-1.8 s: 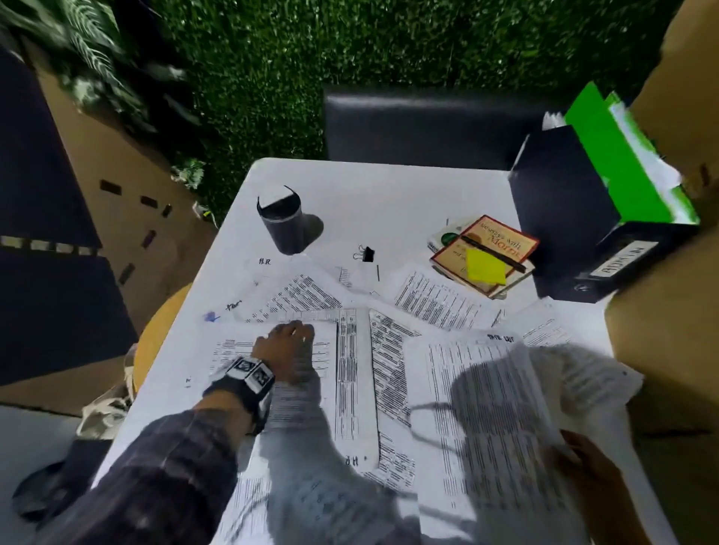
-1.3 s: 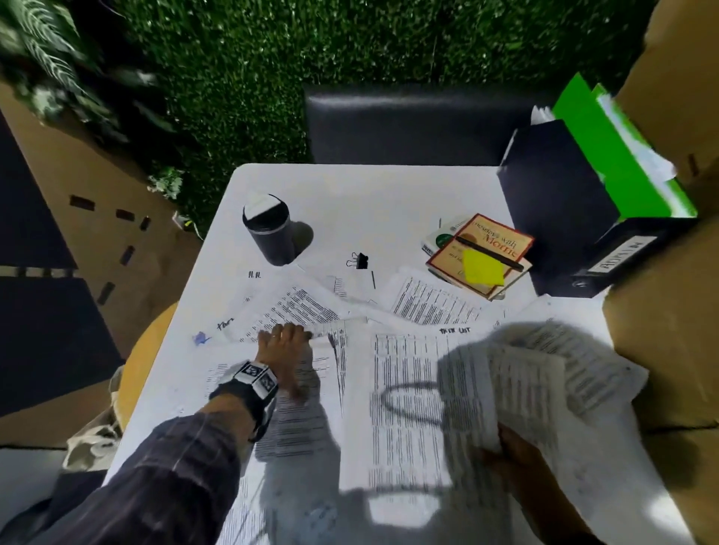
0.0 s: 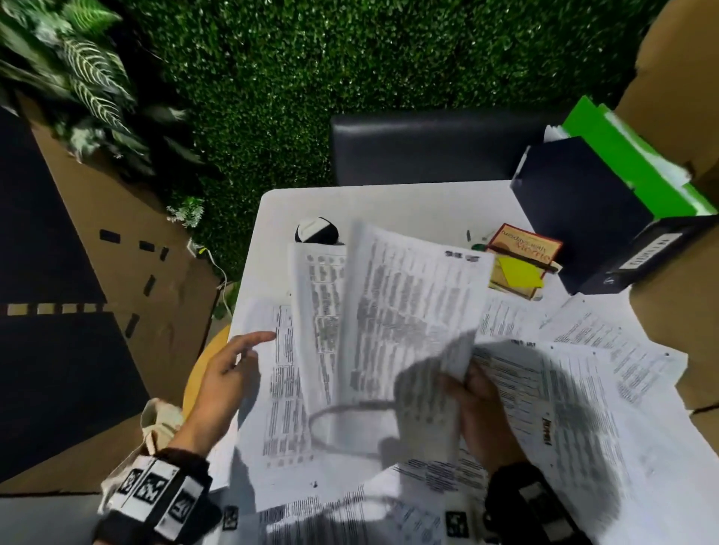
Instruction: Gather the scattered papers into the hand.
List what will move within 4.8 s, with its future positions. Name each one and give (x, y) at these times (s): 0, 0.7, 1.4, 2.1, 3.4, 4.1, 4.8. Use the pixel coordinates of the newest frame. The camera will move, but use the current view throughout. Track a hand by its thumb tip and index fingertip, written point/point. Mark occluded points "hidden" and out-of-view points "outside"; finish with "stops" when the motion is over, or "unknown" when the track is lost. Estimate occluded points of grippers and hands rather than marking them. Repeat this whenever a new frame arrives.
stack of printed papers: (388, 337) (361, 408) (252, 416) (262, 404) (337, 388) (416, 383) (388, 377)
printed sheet headed Task List: hidden (612, 419) (612, 419) (612, 419) (600, 437) hidden hidden
left hand: (258, 353)/(273, 343) (316, 410)/(313, 398) (228, 458)/(223, 465) (228, 439)/(223, 429) (305, 402)/(295, 406) (363, 397)/(362, 390) (351, 399)/(340, 358)
right hand: (438, 378)/(432, 365) (399, 403)/(416, 372) (489, 356)/(484, 340) (464, 426)/(482, 375) (603, 446)/(614, 435) (486, 387)/(498, 366) (431, 388)/(444, 400)

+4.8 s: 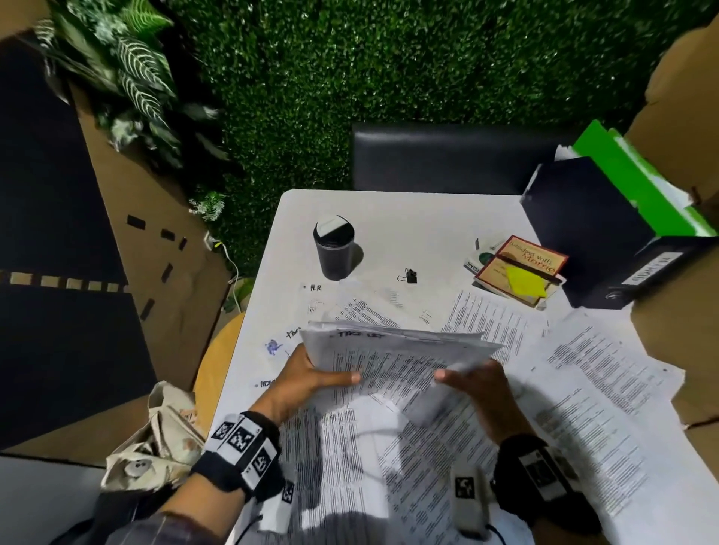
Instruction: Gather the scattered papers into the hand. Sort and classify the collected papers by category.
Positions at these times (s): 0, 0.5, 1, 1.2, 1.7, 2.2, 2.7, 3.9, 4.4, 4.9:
stack of printed papers: (395, 362) (380, 341) (192, 323) (185, 342) (200, 382) (215, 385) (186, 369) (360, 389) (386, 344) (377, 358)
printed sheet headed Admin: hidden hidden (379, 345) (379, 345) (371, 354) (393, 304) (446, 475) (386, 368) hidden hidden
left hand: (361, 378)/(351, 342) (336, 359)/(337, 362) (173, 365)/(177, 363) (168, 383)/(175, 375) (174, 419)/(167, 412) (190, 418)/(188, 428) (160, 402)/(159, 409) (314, 394)/(317, 378) (339, 359)/(338, 344) (349, 393)/(338, 352)
right hand: (436, 372)/(446, 389) (410, 337)/(425, 331) (338, 466)/(367, 463) (354, 450)/(349, 446) (407, 334)/(409, 323) (416, 293)/(419, 266) (437, 410)/(438, 407) (436, 353)/(442, 317) (425, 367)/(429, 345) (418, 378)/(421, 354)

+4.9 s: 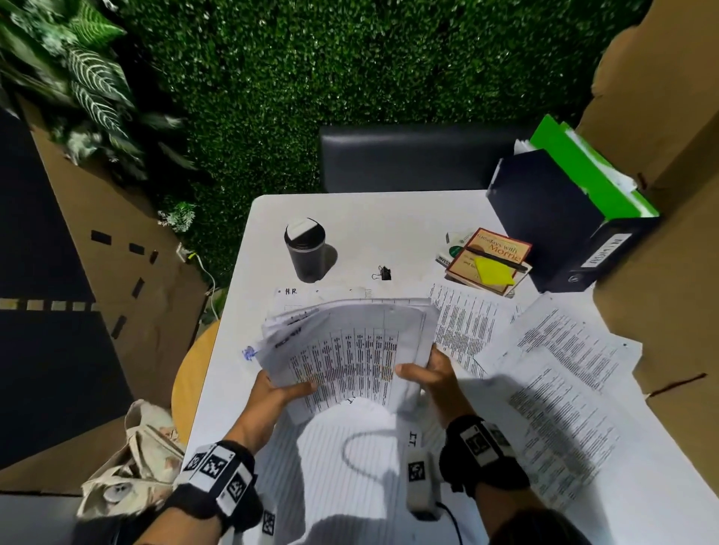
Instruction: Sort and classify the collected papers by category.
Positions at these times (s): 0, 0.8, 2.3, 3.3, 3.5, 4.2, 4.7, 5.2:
stack of printed papers: (351, 354) (354, 353) (292, 353) (342, 356) (347, 362) (449, 375) (451, 371) (432, 371)
text sheets marked IT: (354, 472) (354, 472) (473, 364) (547, 418) (567, 400) hidden hidden hidden
left hand: (324, 390)/(312, 351) (328, 362)/(318, 335) (273, 382)/(271, 375) (319, 384)/(317, 378) (326, 383)/(325, 387) (403, 354)/(410, 361) (417, 398)/(397, 373) (422, 397)/(396, 374)
right hand: (391, 370)/(394, 347) (379, 374)/(395, 356) (514, 391)/(522, 363) (577, 457)/(593, 461) (602, 434)/(609, 428) (501, 392)/(493, 374) (493, 400)/(501, 372) (497, 408)/(500, 374)

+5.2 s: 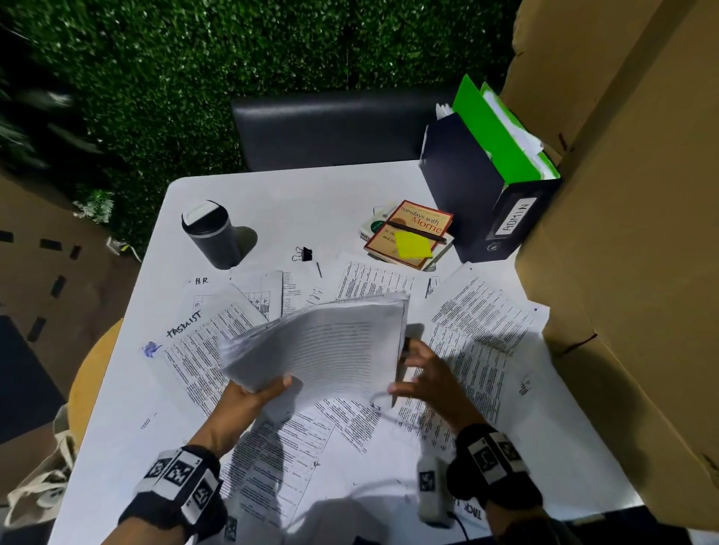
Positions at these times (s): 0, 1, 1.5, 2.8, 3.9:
stack of printed papers: (320, 354) (125, 336) (91, 364) outside (191, 331)
printed table sheets: (461, 382) (451, 379) (367, 384) (205, 357) hidden
left hand: (297, 384)/(284, 361) (136, 386)/(137, 387) (110, 419)/(104, 413) outside (121, 369)/(119, 354)
right hand: (385, 386)/(398, 351) (478, 391)/(485, 385) (388, 368)/(401, 346) (256, 350)/(277, 319) (252, 314)/(291, 298)

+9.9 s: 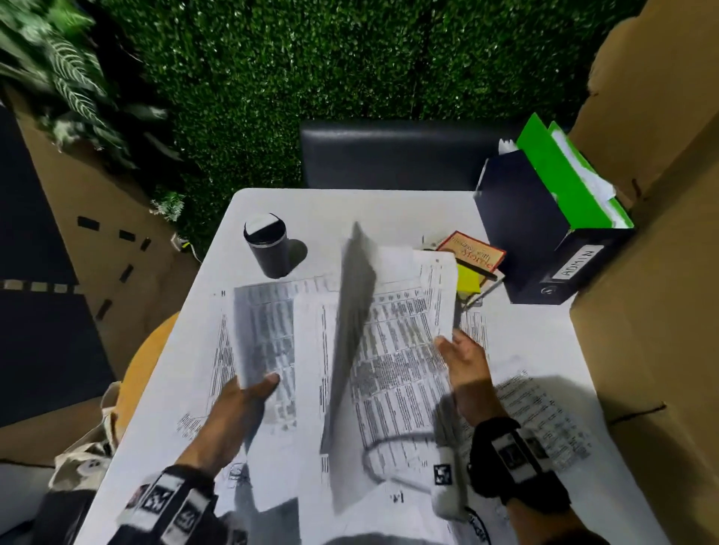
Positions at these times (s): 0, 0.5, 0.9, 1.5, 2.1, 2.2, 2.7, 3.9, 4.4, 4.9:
stack of printed papers: (292, 371) (345, 351) (342, 381) (337, 369) (230, 314) (213, 318) (188, 350) (188, 350) (202, 354) (196, 356)
printed table sheets marked Admin: (541, 421) (541, 421) (541, 421) (541, 421) (517, 431) (519, 430) (540, 446) (479, 407) (571, 393) (604, 308)
left hand: (283, 370)/(281, 386) (292, 396)/(292, 365) (294, 404)/(289, 353) (315, 392)/(304, 374) (221, 359)/(221, 364) (204, 360)/(207, 361) (175, 394)/(181, 390) (192, 392)/(189, 392) (200, 394)/(194, 401) (197, 400)/(208, 406)
right hand: (436, 335)/(434, 330) (394, 366)/(401, 353) (391, 378)/(398, 342) (367, 385)/(386, 365) (505, 460)/(570, 494) (509, 460)/(582, 502) (545, 482)/(563, 499) (501, 424)/(542, 415) (640, 393)/(635, 394) (662, 353)/(674, 353)

